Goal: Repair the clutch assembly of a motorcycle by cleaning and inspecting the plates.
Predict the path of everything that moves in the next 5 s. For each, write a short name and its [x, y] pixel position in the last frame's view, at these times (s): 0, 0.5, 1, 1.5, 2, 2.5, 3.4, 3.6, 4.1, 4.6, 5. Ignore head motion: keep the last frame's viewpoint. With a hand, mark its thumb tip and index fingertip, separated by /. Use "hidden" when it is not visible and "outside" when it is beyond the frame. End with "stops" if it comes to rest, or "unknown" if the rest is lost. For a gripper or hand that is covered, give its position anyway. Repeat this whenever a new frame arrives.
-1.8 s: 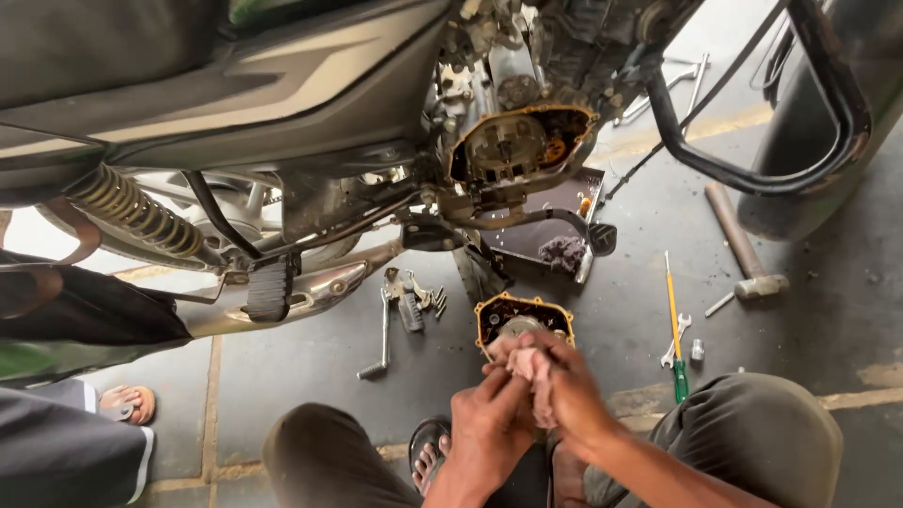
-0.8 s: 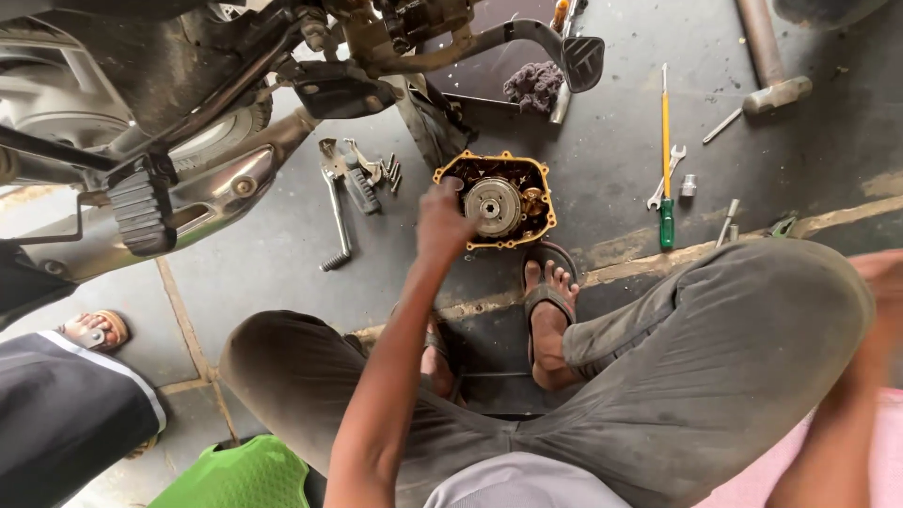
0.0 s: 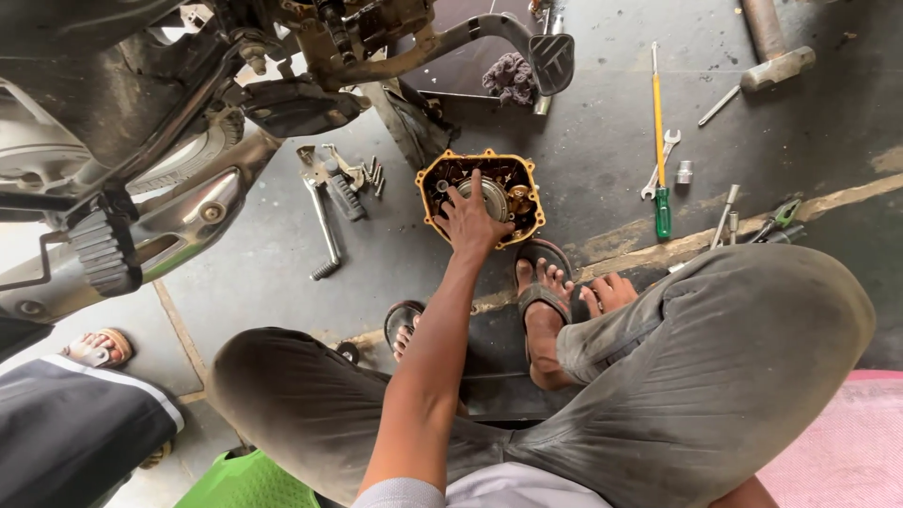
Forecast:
pink cleaning rag: hidden [598, 291] [565, 333] stops
clutch pressure plate with four posts: [483, 199] [485, 195] [410, 221] [408, 253] [411, 252] [422, 251] [424, 228] [429, 229] [428, 227] [431, 226] [446, 226]
clutch hub with stacked friction plates: [484, 202] [489, 196] [426, 217] [436, 246] [438, 247] [444, 246] [450, 222] [455, 221] [452, 224] [455, 222] [471, 223]
left hand: [514, 230]/[474, 170] [508, 228]/[474, 164] [430, 230]/[395, 182] [367, 294]/[424, 195] [388, 314]/[416, 176] [433, 323]/[423, 178] [453, 243]/[426, 208] [459, 246]/[431, 209] [456, 245]/[427, 203] [458, 243]/[434, 200] [423, 216]/[439, 196]
right hand: [584, 294]/[592, 289] [638, 292]/[648, 267] unknown

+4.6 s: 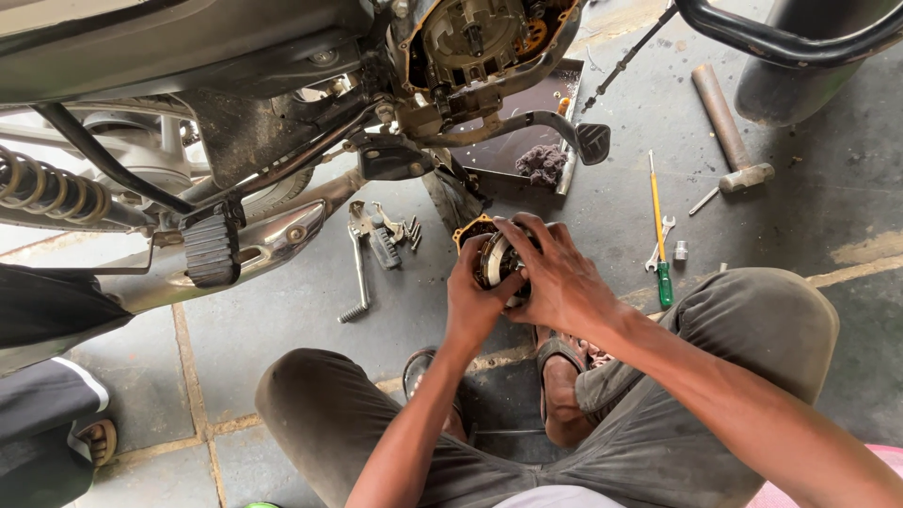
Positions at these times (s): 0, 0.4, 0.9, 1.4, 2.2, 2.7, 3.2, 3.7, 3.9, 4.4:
clutch pressure plate with four posts: [484, 262] [493, 266] [504, 252] [491, 262] [492, 258] [496, 263] [466, 270] [448, 264] [451, 257] [441, 249]
clutch hub with stacked friction plates: [502, 262] [513, 266] [526, 251] [509, 257] [513, 252] [532, 269] [584, 261] [551, 267] [544, 264] [533, 275]
left hand: [516, 271]/[497, 237] [489, 248]/[490, 241] [519, 275]/[509, 235] [518, 274]/[498, 244] [521, 278]/[500, 241] [466, 256]/[492, 217] [385, 246]/[488, 222] [360, 251]/[464, 212] [370, 238]/[466, 212] [366, 231]/[450, 207]
right hand: [515, 321]/[501, 221] [511, 323]/[498, 222] [508, 307]/[513, 208] [530, 295]/[497, 221] [521, 301]/[500, 227] [515, 317]/[513, 224] [570, 328]/[572, 198] [548, 330]/[509, 242] [547, 321]/[498, 245] [540, 330]/[482, 265]

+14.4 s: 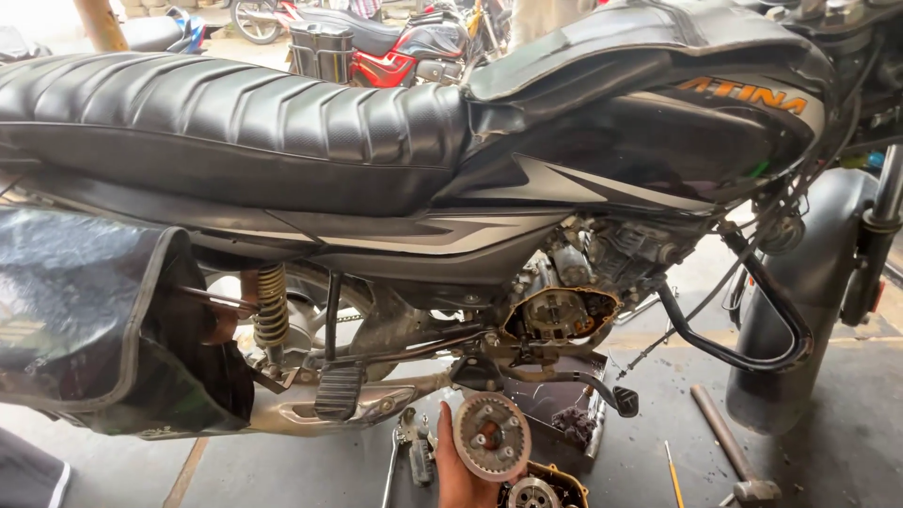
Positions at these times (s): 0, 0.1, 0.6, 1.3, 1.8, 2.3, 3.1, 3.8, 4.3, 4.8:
clutch pressure plate with four posts: [491, 436] [503, 445] [519, 452] [540, 456] [566, 436] [566, 449] [525, 460] [513, 452] [493, 447] [473, 440]
left hand: [442, 407]/[499, 402] [451, 411]/[514, 409] [460, 431]/[513, 417] [493, 458]/[531, 410] [487, 434]/[521, 418] outside/[517, 417] [465, 430]/[535, 431] [448, 419]/[523, 403] [429, 421]/[502, 399] [414, 418]/[479, 396]
right hand: [823, 507]/[818, 488] [790, 496]/[787, 479] outside/[533, 400] outside/[540, 396] [587, 467]/[559, 387] [622, 423]/[548, 416] outside/[540, 419] [598, 409]/[606, 393] [561, 474]/[535, 446] [528, 507]/[498, 481]

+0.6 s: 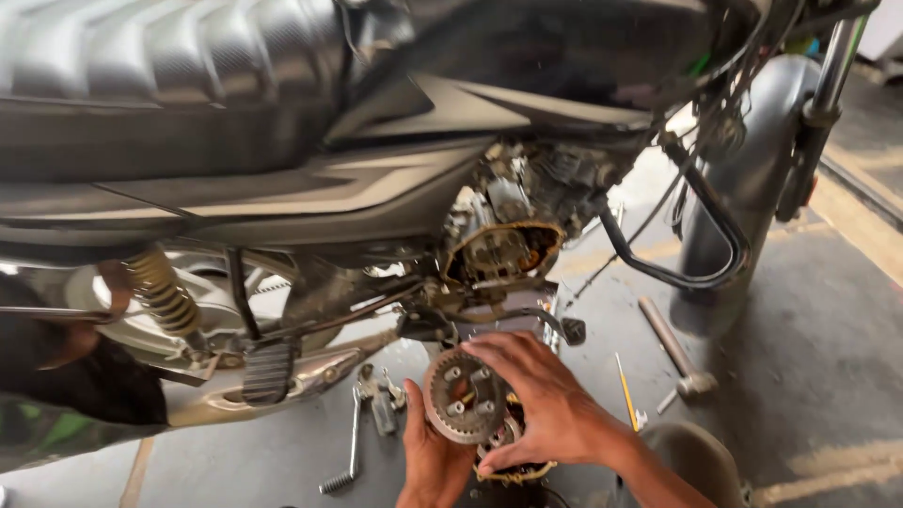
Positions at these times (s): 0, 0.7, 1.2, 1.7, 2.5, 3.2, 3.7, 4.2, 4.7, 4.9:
clutch pressure plate with four posts: [464, 397] [483, 399] [506, 377] [513, 383] [475, 399] [458, 398] [436, 397] [415, 393] stops
left hand: [403, 384]/[459, 358] [429, 415]/[474, 351] [427, 386]/[466, 359] [529, 447]/[452, 367] [410, 381]/[483, 368] [385, 377]/[465, 346] [365, 382]/[441, 346] [348, 382]/[418, 346] stops
right hand: [486, 473]/[470, 345] [486, 466]/[479, 339] [525, 410]/[499, 324] [564, 351]/[494, 351] [478, 475]/[479, 363] [541, 339]/[548, 323] [507, 411]/[478, 389] [479, 447]/[445, 427] [472, 464]/[445, 441] [486, 503]/[456, 486]

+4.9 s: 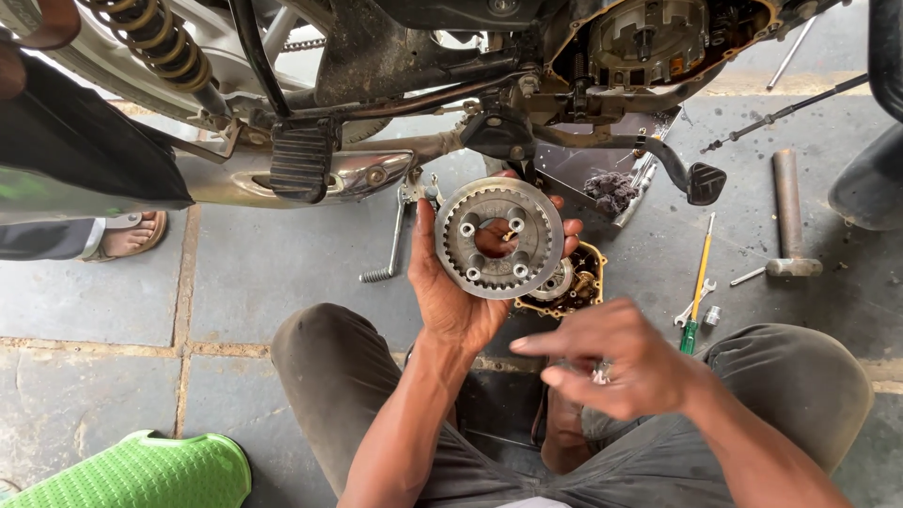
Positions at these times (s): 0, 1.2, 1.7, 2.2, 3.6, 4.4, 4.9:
clutch pressure plate with four posts: [498, 237] [505, 241] [511, 240] [518, 247] [534, 258] stops
left hand: [413, 203]/[512, 171] [415, 202]/[519, 170] [423, 199]/[524, 173] [429, 208]/[523, 179] [454, 216]/[537, 186] stops
right hand: [553, 371]/[522, 346] [546, 338]/[603, 331] [548, 331]/[598, 326] [564, 303]/[569, 290] [568, 306]/[583, 303] stops

